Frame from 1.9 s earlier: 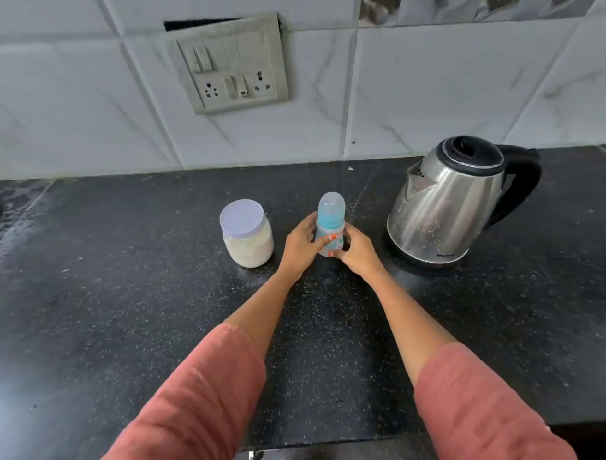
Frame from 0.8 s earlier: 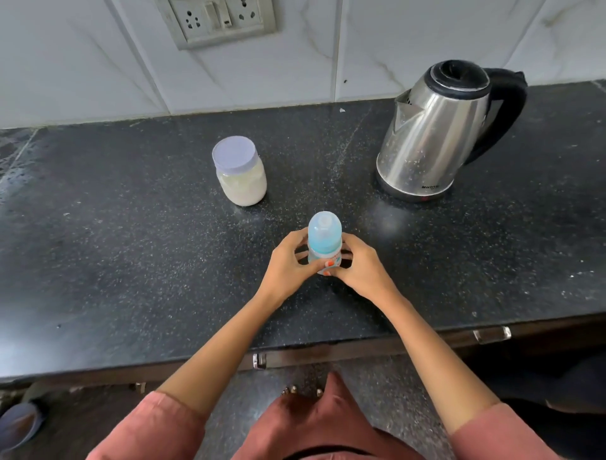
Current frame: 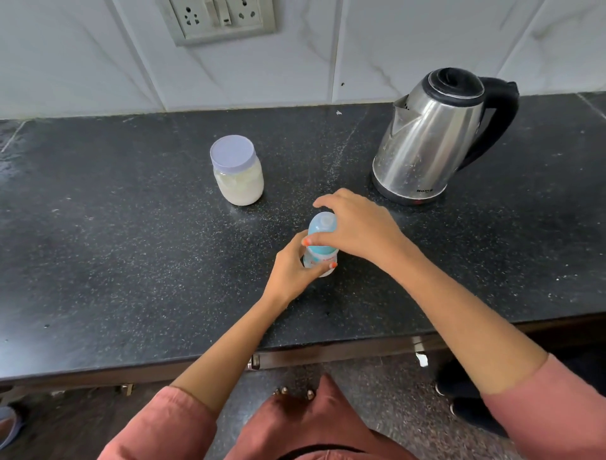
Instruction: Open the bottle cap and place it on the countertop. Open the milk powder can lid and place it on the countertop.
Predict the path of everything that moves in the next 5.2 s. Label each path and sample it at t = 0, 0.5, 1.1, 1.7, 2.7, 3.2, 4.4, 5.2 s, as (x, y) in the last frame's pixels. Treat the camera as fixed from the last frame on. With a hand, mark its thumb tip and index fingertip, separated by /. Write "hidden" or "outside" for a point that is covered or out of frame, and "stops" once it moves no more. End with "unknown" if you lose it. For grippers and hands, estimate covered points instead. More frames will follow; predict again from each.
blue bottle cap with clear cover: (323, 233) (320, 237) (323, 235) (322, 235) (322, 235) (362, 207) (395, 238) (395, 238)
left hand: (333, 263)/(322, 234) (331, 264)/(324, 239) (330, 265)/(322, 238) (329, 266)/(321, 237) (328, 266)/(321, 239) (330, 266)/(321, 233) (302, 259)/(289, 225) (248, 190)/(221, 161)
right hand: (303, 237)/(314, 199) (319, 243)/(310, 222) (307, 237)/(313, 210) (316, 237)/(308, 217) (307, 239)/(308, 207) (358, 213)/(346, 186) (337, 202)/(335, 184) (239, 184)/(245, 144)

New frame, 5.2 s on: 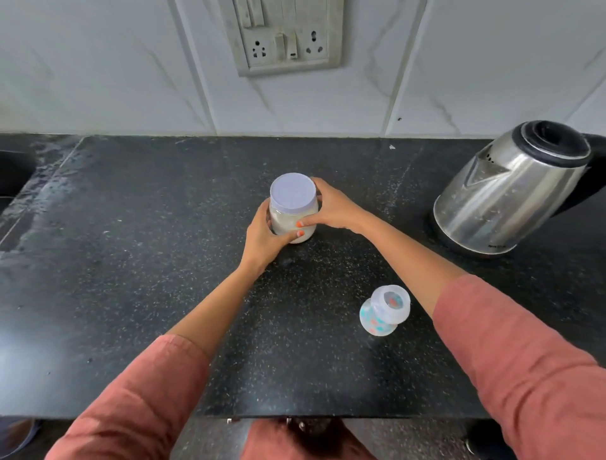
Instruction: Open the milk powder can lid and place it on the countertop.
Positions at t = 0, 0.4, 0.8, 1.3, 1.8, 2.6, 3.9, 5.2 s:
clear milk powder jar: (294, 220) (293, 231) (287, 292) (281, 344) (285, 359) (285, 359) (287, 352) (283, 344)
lavender jar lid: (293, 192) (292, 200) (287, 257) (280, 310) (277, 318) (274, 317) (277, 319) (274, 305)
left hand: (302, 229)/(275, 196) (301, 240)/(273, 201) (298, 297)/(266, 247) (292, 344)/(261, 289) (309, 344)/(272, 285) (304, 338)/(277, 291) (305, 338)/(271, 287) (304, 339)/(270, 282)
right hand: (296, 224)/(303, 181) (295, 232)/(302, 185) (289, 289)/(295, 229) (282, 340)/(292, 272) (262, 329)/(275, 261) (272, 327)/(257, 280) (285, 340)/(246, 299) (297, 318)/(247, 296)

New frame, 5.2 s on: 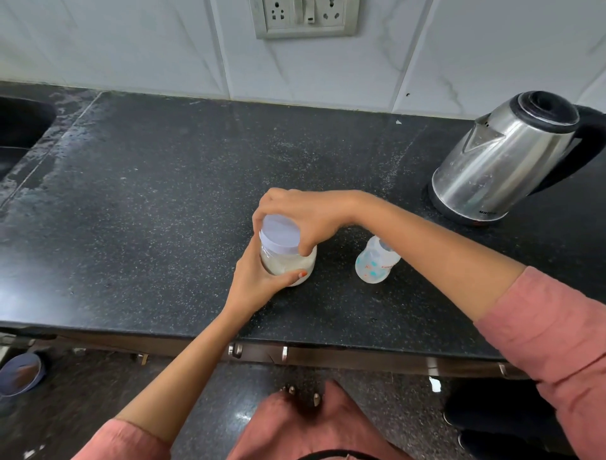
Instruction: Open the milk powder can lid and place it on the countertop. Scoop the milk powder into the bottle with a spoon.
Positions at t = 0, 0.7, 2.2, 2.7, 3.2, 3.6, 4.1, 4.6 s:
clear milk powder jar: (288, 260) (288, 245) (287, 255) stops
lavender jar lid: (282, 230) (296, 199) stops
right hand: (300, 249)/(257, 227) (289, 212)/(282, 182) (292, 233)/(288, 224) (293, 216)/(294, 216) (289, 236)/(289, 233) (296, 238)/(294, 240) (294, 241)/(293, 241) (281, 244)/(285, 248)

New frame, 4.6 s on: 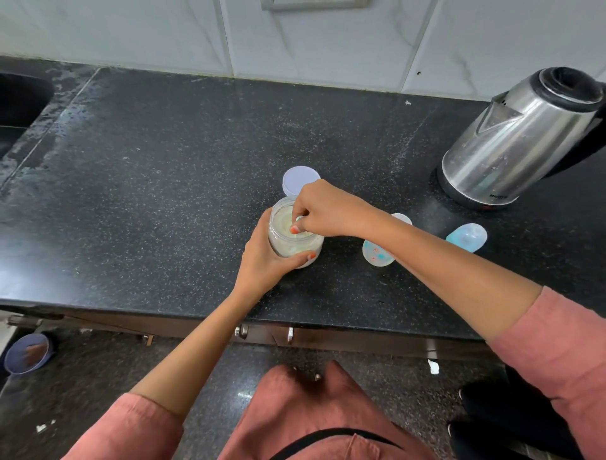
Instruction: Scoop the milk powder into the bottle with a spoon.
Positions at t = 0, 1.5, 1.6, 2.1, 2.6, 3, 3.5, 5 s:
clear baby bottle: (383, 246) (383, 246) (383, 246) (383, 246) (383, 246) (383, 246) (390, 240) (265, 229)
light blue measuring scoop: (296, 226) (300, 223) (302, 221) (304, 222) (321, 214) (373, 201) (437, 210) (329, 182)
left hand: (315, 253)/(291, 202) (317, 252)/(292, 203) (316, 252)/(292, 203) (314, 253)/(292, 205) (317, 255)/(291, 199) (328, 228)/(302, 183) (407, 257)/(379, 206) (295, 237)/(275, 196)
right hand: (289, 225)/(294, 229) (311, 209)/(312, 208) (316, 207)/(317, 207) (326, 215)/(325, 216) (343, 210)/(343, 211) (398, 197)/(399, 201) (463, 210)/(463, 212) (359, 172)/(359, 175)

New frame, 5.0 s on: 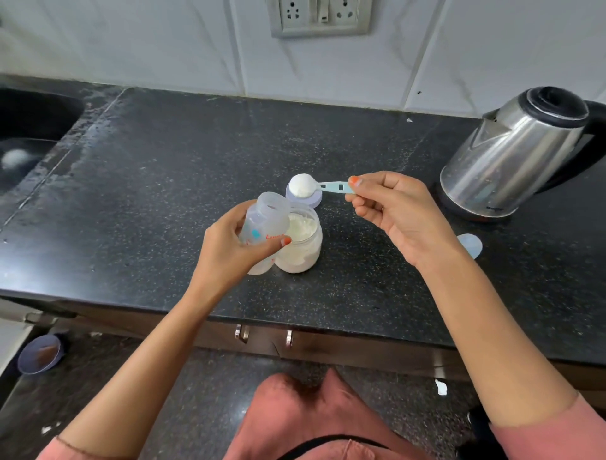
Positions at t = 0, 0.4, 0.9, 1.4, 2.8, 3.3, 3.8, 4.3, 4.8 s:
clear baby bottle: (262, 230) (261, 221) (262, 218) (262, 219) (261, 222) (259, 223) (250, 226) (253, 228) (255, 225)
light blue measuring scoop: (320, 187) (307, 187) (299, 189) (288, 193) (286, 197) (306, 190) (292, 220) (290, 228) (295, 229)
left hand: (290, 239)/(273, 201) (284, 229)/(272, 191) (286, 225)/(274, 190) (283, 224)/(277, 193) (284, 227)/(281, 197) (281, 228)/(278, 197) (274, 230)/(269, 199) stops
right hand: (349, 179)/(348, 182) (334, 183)/(334, 186) (325, 185)/(325, 186) (309, 191)/(312, 192) (311, 207)/(317, 212) (332, 196)/(333, 197) (305, 213)/(300, 210) (312, 223)/(304, 223) (321, 217)/(307, 215)

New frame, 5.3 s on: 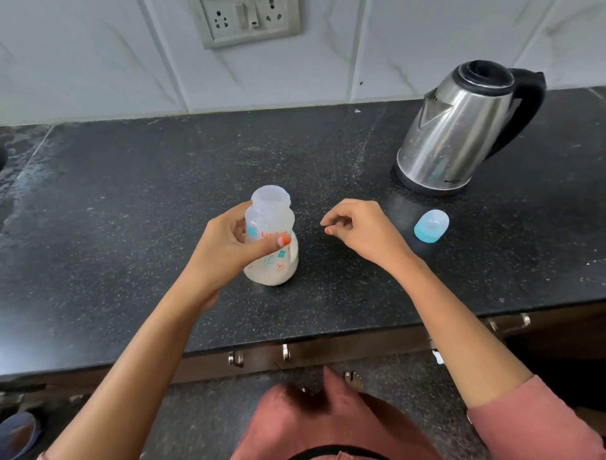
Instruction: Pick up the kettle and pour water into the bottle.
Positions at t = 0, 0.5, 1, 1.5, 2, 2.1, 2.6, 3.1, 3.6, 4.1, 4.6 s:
clear baby bottle: (270, 233) (358, 196) (383, 171) (382, 162) (378, 157) (374, 156) (365, 160) (359, 162) (356, 164) (354, 164) (350, 165)
steel electric kettle: (458, 128) (458, 128) (458, 128) (450, 133) (459, 127) (459, 126) (457, 117) (455, 110) (452, 108) (447, 111) (438, 122)
left hand: (287, 240)/(286, 210) (376, 200)/(361, 173) (400, 172)/(381, 148) (399, 164)/(376, 144) (395, 159)/(373, 138) (391, 159)/(370, 138) (381, 164)/(360, 141) (375, 169)/(354, 144) (372, 170)/(351, 145) (370, 170)/(349, 147) (366, 170)/(345, 147)
right hand: (327, 226)/(320, 226) (412, 186)/(409, 179) (524, 114)/(527, 109) (527, 88)/(515, 89) (536, 75)/(520, 86) (535, 75)/(520, 89) (529, 59)/(517, 64) (510, 49)/(506, 41) (502, 49)/(494, 38) (491, 50)/(478, 41) (473, 72)/(470, 56)

